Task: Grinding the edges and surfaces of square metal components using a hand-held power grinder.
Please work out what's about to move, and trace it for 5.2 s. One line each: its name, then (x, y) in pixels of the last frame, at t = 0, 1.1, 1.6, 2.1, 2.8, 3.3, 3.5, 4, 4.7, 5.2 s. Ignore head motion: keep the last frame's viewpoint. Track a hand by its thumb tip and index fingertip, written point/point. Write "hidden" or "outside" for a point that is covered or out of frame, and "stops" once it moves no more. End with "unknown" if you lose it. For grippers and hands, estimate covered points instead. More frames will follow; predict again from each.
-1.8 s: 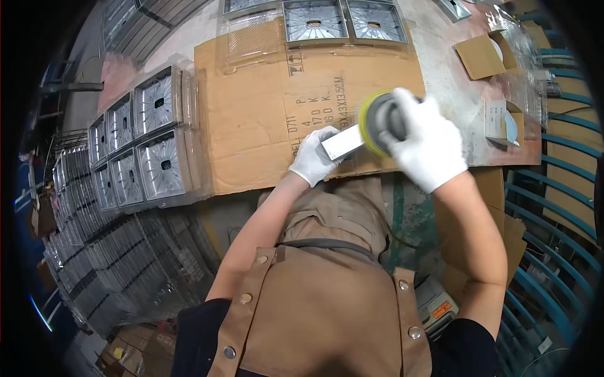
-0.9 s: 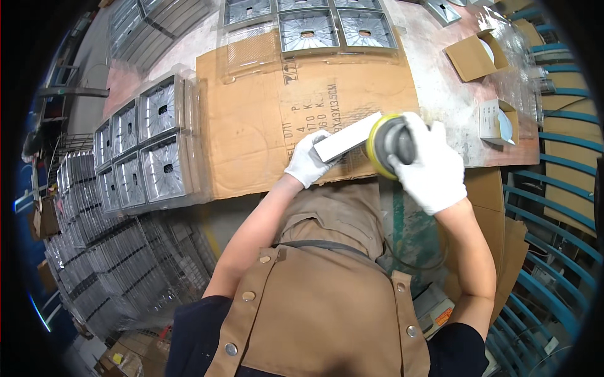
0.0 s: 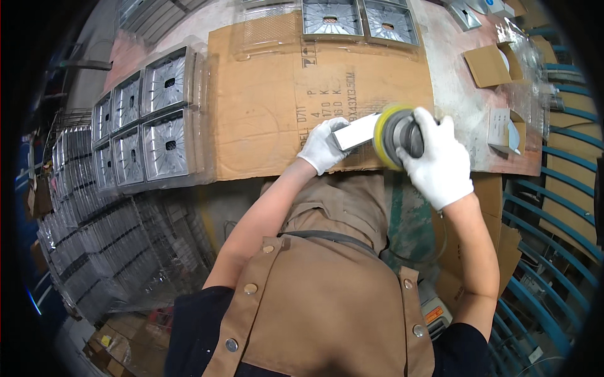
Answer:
yellow-rimmed hand-held grinder: (399, 137) (442, 158) (414, 141) (384, 130) (372, 160) (360, 160) (358, 160) (361, 166) (357, 158) (359, 161)
square metal component: (359, 133) (391, 120) (363, 131) (357, 138) (375, 126) (379, 120) (381, 120) (378, 126) (388, 119) (387, 122)
left hand: (353, 145)/(351, 130) (381, 140)/(374, 120) (361, 151)/(354, 128) (354, 146)/(355, 132) (355, 143)/(357, 133) (357, 141)/(357, 133) (356, 140)/(357, 132) (358, 140)/(359, 135) stops
right hand: (406, 149)/(414, 112) (439, 164)/(472, 139) (419, 153)/(440, 107) (390, 143)/(391, 103) (387, 173)/(384, 133) (375, 179)/(365, 141) (373, 180)/(363, 143) (373, 180)/(363, 141) (373, 174)/(362, 134) (374, 174)/(363, 136)

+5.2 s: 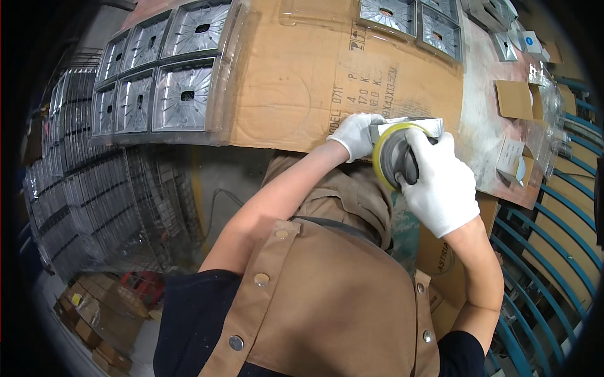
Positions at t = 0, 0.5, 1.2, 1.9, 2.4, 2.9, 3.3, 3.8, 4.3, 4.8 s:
yellow-rimmed hand-held grinder: (398, 156) (398, 147) (399, 155) (408, 134) (422, 131) (429, 134) (434, 163) (447, 159) (449, 155) (448, 161)
square metal component: (418, 124) (432, 123) (430, 126) (375, 132) (371, 133) (372, 132) (397, 133) stops
right hand: (408, 172)/(409, 133) (411, 169)/(412, 127) (410, 171)/(414, 129) (417, 155)/(424, 115) (426, 147)/(439, 115) (431, 147)/(440, 119) (437, 180)/(454, 148) (451, 172)/(466, 140) (453, 168)/(469, 137) (453, 168)/(467, 143)

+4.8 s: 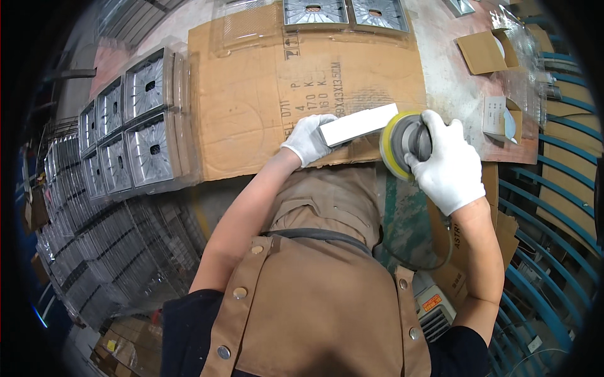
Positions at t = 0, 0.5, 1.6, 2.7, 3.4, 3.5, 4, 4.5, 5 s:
yellow-rimmed hand-held grinder: (407, 144) (405, 135) (408, 131) (330, 123) (432, 146) (431, 147) (433, 152) (417, 125) (349, 120)
square metal component: (359, 125) (357, 123) (357, 122) hidden (377, 115) (383, 112) (377, 113) (352, 123) (333, 132)
left hand: (345, 143)/(342, 129) (343, 142)/(340, 128) (344, 142)/(342, 127) (345, 138)/(346, 122) (359, 136)/(363, 94) (361, 134)/(367, 101) (373, 128)/(367, 110) (346, 139)/(339, 119) (344, 138)/(343, 122)
right hand: (414, 150)/(424, 118) (415, 148)/(425, 108) (415, 132)/(425, 97) (339, 142)/(341, 107) (431, 152)/(462, 125) (428, 154)/(460, 127) (429, 159)/(460, 132) (418, 139)/(449, 97) (358, 133)/(358, 88)

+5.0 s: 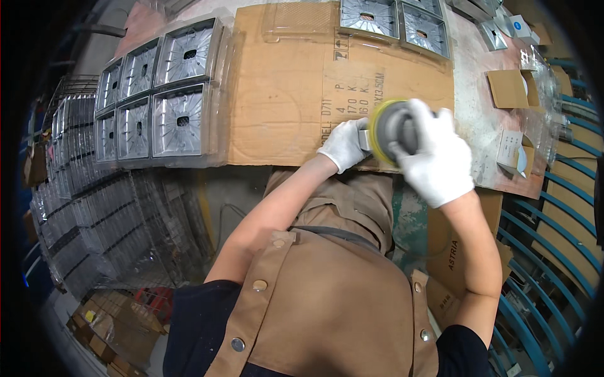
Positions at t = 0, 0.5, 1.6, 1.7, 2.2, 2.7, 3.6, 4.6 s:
yellow-rimmed hand-held grinder: (395, 132) (382, 149) (452, 138) (464, 144) (436, 137) (439, 132) (454, 149) (446, 150)
square metal component: (364, 139) (423, 129) (391, 140) (396, 141) (386, 141) (388, 141) (396, 140) (414, 128)
left hand: (374, 147)/(375, 132) (375, 141)/(376, 135) (370, 148)/(371, 136) (371, 151)/(374, 138) (371, 147)/(374, 136) (373, 148)/(378, 140) (379, 146)/(378, 133) (396, 146)/(395, 127)
right hand: (400, 146)/(410, 105) (393, 171)/(397, 131) (455, 146)/(473, 114) (464, 149)/(485, 118) (443, 127)/(451, 103) (442, 113)/(453, 101) (452, 152)/(476, 133) (444, 151)/(466, 138)

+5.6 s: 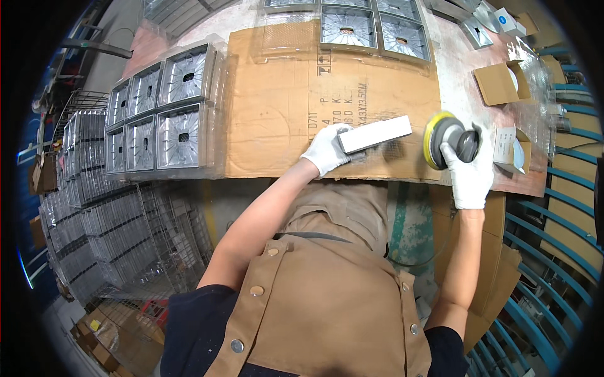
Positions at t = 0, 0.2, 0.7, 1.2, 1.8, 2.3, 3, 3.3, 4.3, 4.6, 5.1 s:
yellow-rimmed hand-held grinder: (449, 141) (413, 129) (364, 123) (444, 128) (422, 140) (415, 136) stops
square metal component: (375, 135) (366, 137) (345, 141) (378, 137) (357, 129) (334, 134) (290, 7) (288, 15) (280, 18) stops
square metal component: (347, 27) (347, 27) (347, 27) (347, 27) (347, 27) (347, 27) (347, 27) (347, 27) (347, 27) (354, 24) (363, 19)
left hand: (342, 125)/(355, 126) (359, 142)/(364, 139) (356, 152)/(361, 138) (367, 151)/(362, 140) (292, 86)/(328, 93) (289, 93)/(328, 98) (331, 42)/(324, 37) (313, 41)/(315, 41) (356, 50)/(349, 49) (359, 49)/(354, 46) (359, 15)/(346, 19)
right hand: (445, 145)/(473, 122) (415, 139)/(431, 102) (378, 135)/(380, 97) (445, 131)/(469, 110) (416, 146)/(441, 124) (414, 144)/(437, 120) stops

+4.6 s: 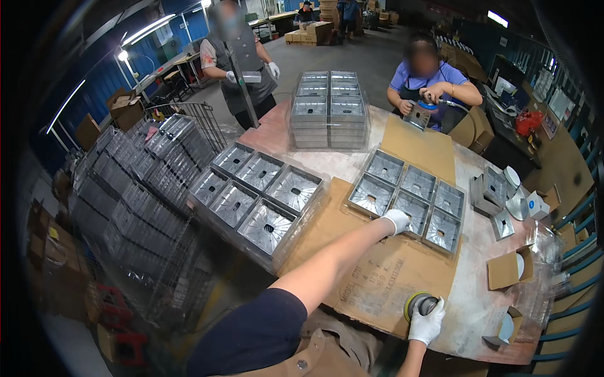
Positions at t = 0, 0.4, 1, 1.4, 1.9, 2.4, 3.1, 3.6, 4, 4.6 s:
yellow-rimmed hand-held grinder: (421, 307) (420, 308) (425, 305) (422, 306) (422, 306) (421, 307) (421, 306) (436, 312) (436, 312) (418, 306)
square metal component: (412, 212) (417, 215) (394, 296) (396, 293) (394, 292) (395, 292) (390, 243) (370, 232) (372, 238) (390, 263)
left hand: (407, 230)/(405, 227) (417, 208)/(408, 208) (381, 303)/(377, 291) (383, 307)/(377, 287) (379, 305)/(376, 288) (380, 306)/(379, 288) (389, 243)/(383, 234) (359, 200)/(379, 204) (370, 209)/(388, 213) (390, 268)/(385, 255)
right hand: (419, 309)/(444, 298) (418, 309)/(443, 300) (419, 308)/(443, 298) (417, 309)/(442, 299) (416, 308)/(441, 299) (417, 308)/(442, 300) (416, 307)/(444, 293) (360, 225)/(380, 193) (369, 233)/(378, 207) (416, 296)/(432, 285)

